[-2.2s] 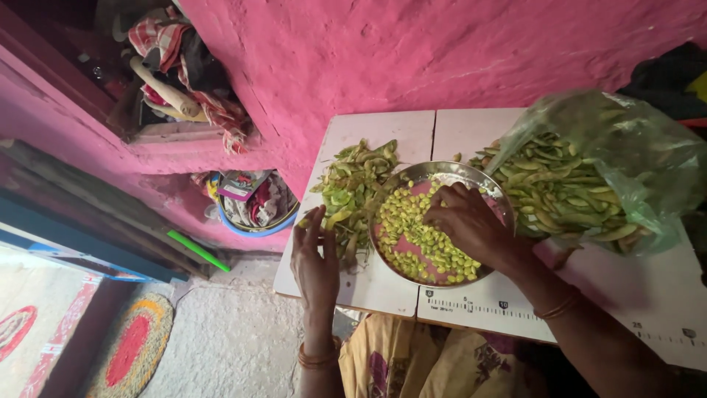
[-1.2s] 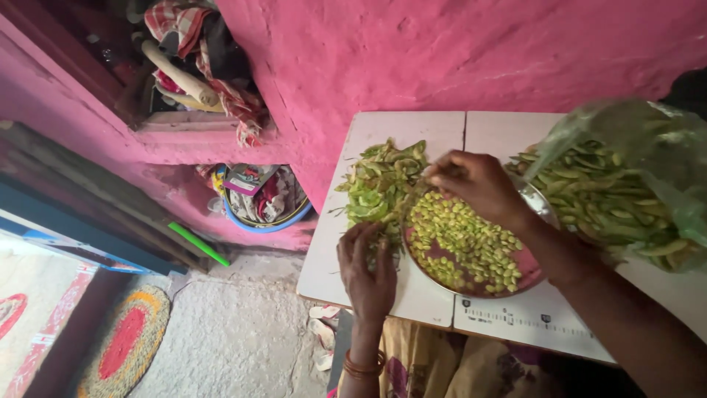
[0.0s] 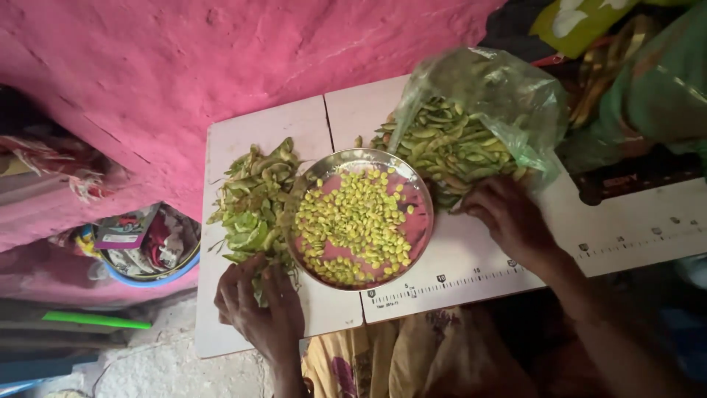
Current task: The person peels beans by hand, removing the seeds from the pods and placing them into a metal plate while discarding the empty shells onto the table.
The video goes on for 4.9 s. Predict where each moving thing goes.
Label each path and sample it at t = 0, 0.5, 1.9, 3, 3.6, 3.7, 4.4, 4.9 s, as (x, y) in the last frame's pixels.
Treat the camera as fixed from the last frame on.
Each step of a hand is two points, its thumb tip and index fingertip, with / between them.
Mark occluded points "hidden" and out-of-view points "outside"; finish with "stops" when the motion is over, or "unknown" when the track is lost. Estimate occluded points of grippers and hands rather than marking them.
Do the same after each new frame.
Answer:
brownish bean pod: (460, 209) (499, 208) (355, 284) (400, 218) (336, 220) (342, 216) stops
left hand: (271, 270)/(261, 259) (280, 267)/(274, 256) (347, 287)/(346, 278) (286, 290)/(286, 277) (330, 233)/(324, 220) (334, 225)/(331, 214) (340, 211)/(334, 202) (344, 217)/(335, 207)
right hand: (473, 213)/(466, 206) (506, 210)/(501, 201) (370, 286)/(365, 276) (401, 220)/(395, 215) (352, 219)/(344, 211) (356, 214)/(348, 207) (360, 218)/(351, 203) (363, 216)/(355, 207)

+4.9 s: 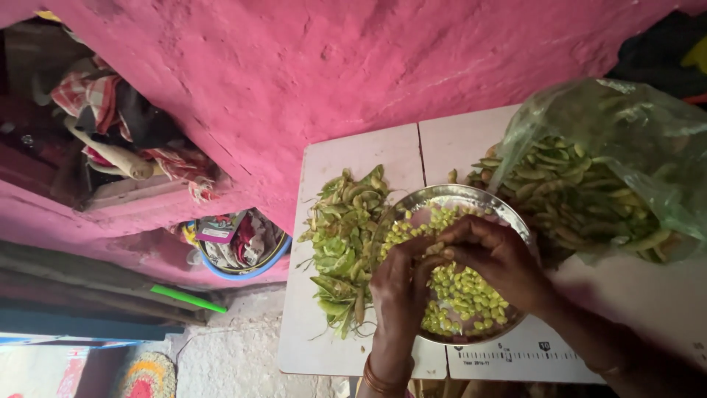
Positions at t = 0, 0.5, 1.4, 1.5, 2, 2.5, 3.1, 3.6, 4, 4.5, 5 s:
brownish bean pod: (435, 249) (436, 249) (442, 258) (443, 257) (438, 251) (439, 256) (440, 263) (426, 257) (436, 264) (426, 253) (436, 239)
left hand: (434, 254)/(426, 243) (425, 258)/(424, 251) (432, 263)/(437, 259) (431, 260)/(436, 256) (431, 258)/(430, 254) (431, 258)/(433, 249) (427, 265)/(436, 265) (415, 262)/(417, 256) (427, 267)/(421, 260) (427, 258)/(422, 251) (415, 253)/(418, 245)
right hand: (451, 253)/(443, 242) (448, 255)/(440, 244) (455, 269)/(454, 262) (453, 265)/(451, 257) (447, 261)/(441, 243) (446, 266)/(451, 255) (452, 278)/(455, 269) (443, 265)/(434, 259) (447, 262)/(437, 263) (439, 256)/(433, 255) (468, 224)/(456, 227)

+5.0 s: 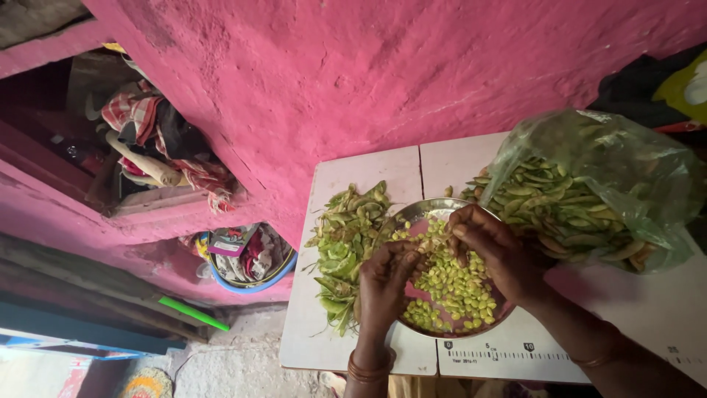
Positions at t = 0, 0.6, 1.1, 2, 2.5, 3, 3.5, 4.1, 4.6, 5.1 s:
brownish bean pod: (433, 243) (437, 243) (433, 241) (433, 240) (433, 240) (434, 240) (407, 229) hidden hidden hidden
green bean pod: hidden hidden hidden hidden hidden hidden hidden (628, 242) (596, 230) (439, 231)
left hand: (413, 256)/(416, 249) (419, 255)/(425, 244) (420, 257)/(426, 246) (418, 257)/(430, 249) (415, 254)/(427, 245) (411, 255)/(425, 244) (381, 248)/(392, 234) (359, 237)/(356, 225) (368, 238)/(369, 230) (390, 245)/(390, 238)
right hand: (462, 229)/(451, 233) (455, 230)/(442, 229) (441, 245)/(438, 230) (444, 245)/(438, 229) (445, 242)/(437, 236) (443, 246)/(439, 244) (446, 253)/(434, 231) (623, 254)/(631, 221) (596, 238)/(593, 220) (444, 242)/(433, 226)

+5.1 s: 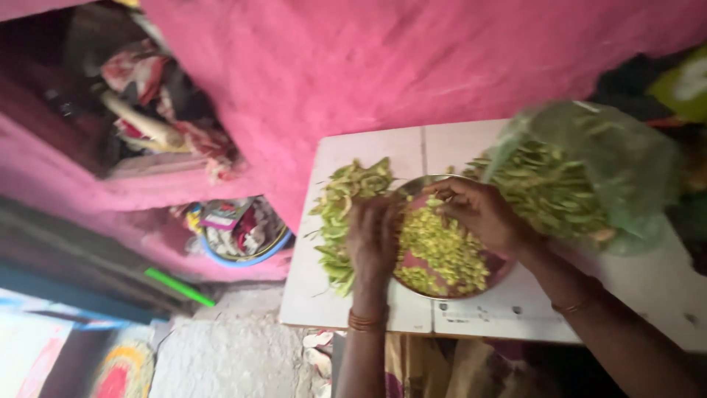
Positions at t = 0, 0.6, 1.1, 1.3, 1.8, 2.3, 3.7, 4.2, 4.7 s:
green bean pod: (436, 200) (409, 219) (402, 223) (397, 215) (373, 210) (366, 188) (390, 212) (394, 213) (398, 207)
left hand: (390, 209)/(390, 203) (404, 221)/(407, 220) (395, 223)/(399, 218) (390, 217)/(390, 216) (362, 208)/(361, 208) (343, 210)/(346, 210) (363, 212)/(363, 209) (372, 211)/(373, 209) (394, 217)/(390, 203)
right hand: (440, 210)/(431, 195) (417, 229)/(407, 217) (411, 227)/(404, 225) (411, 220)/(403, 219) (386, 211)/(381, 205) (386, 163)/(380, 164) (416, 211)/(398, 199) (415, 207)/(406, 197) (405, 215)/(408, 208)

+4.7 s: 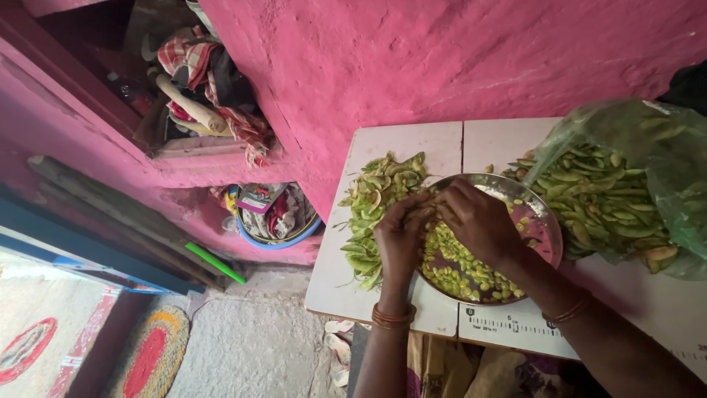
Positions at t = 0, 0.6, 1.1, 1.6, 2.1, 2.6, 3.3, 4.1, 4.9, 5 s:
green bean pod: (433, 200) (435, 200) (432, 204) (426, 204) (382, 190) hidden hidden hidden hidden hidden
green bean pod: hidden hidden hidden hidden hidden hidden (588, 168) (567, 165) (441, 204) (439, 203)
left hand: (427, 210)/(424, 196) (424, 206)/(424, 196) (417, 206)/(415, 193) (403, 201)/(400, 191) (368, 202)/(366, 193) (396, 200)/(400, 192) (407, 211)/(410, 203) (423, 209)/(424, 202) (438, 220)/(437, 214) (435, 217)/(436, 214)
right hand: (439, 209)/(444, 202) (442, 202)/(438, 197) (432, 218)/(430, 213) (443, 211)/(429, 205) (538, 169)/(529, 168) (581, 188)/(569, 173) (593, 190)/(576, 174) (580, 173)/(575, 160) (450, 221)/(441, 214) (451, 210)/(443, 208)

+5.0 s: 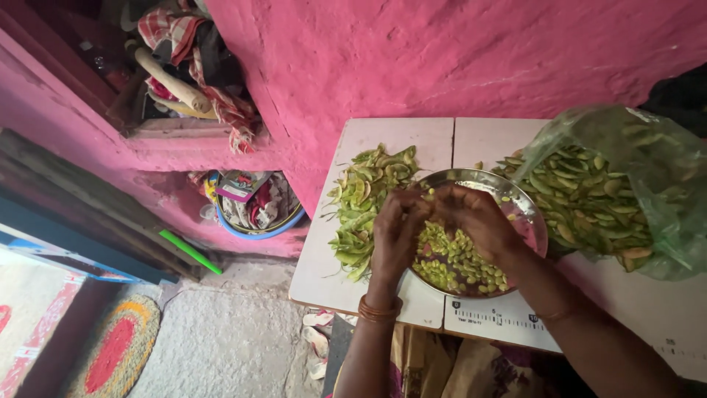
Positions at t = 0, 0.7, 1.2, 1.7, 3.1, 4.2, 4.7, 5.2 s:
green bean pod: (429, 196) (426, 202) (428, 202) (379, 183) (427, 198) (433, 199) (436, 202) (439, 195)
left hand: (424, 209)/(426, 206) (405, 197)/(408, 186) (415, 205)/(417, 198) (379, 196)/(374, 182) (424, 206)/(426, 200) (427, 206)/(427, 193) (435, 210)/(428, 194) (434, 207)/(429, 196)
right hand: (440, 203)/(432, 201) (439, 207)/(428, 199) (447, 198)/(443, 190) (390, 168)/(375, 156) (432, 200)/(428, 191) (452, 182)/(442, 178) (448, 196)/(439, 190) (440, 202)/(435, 191)

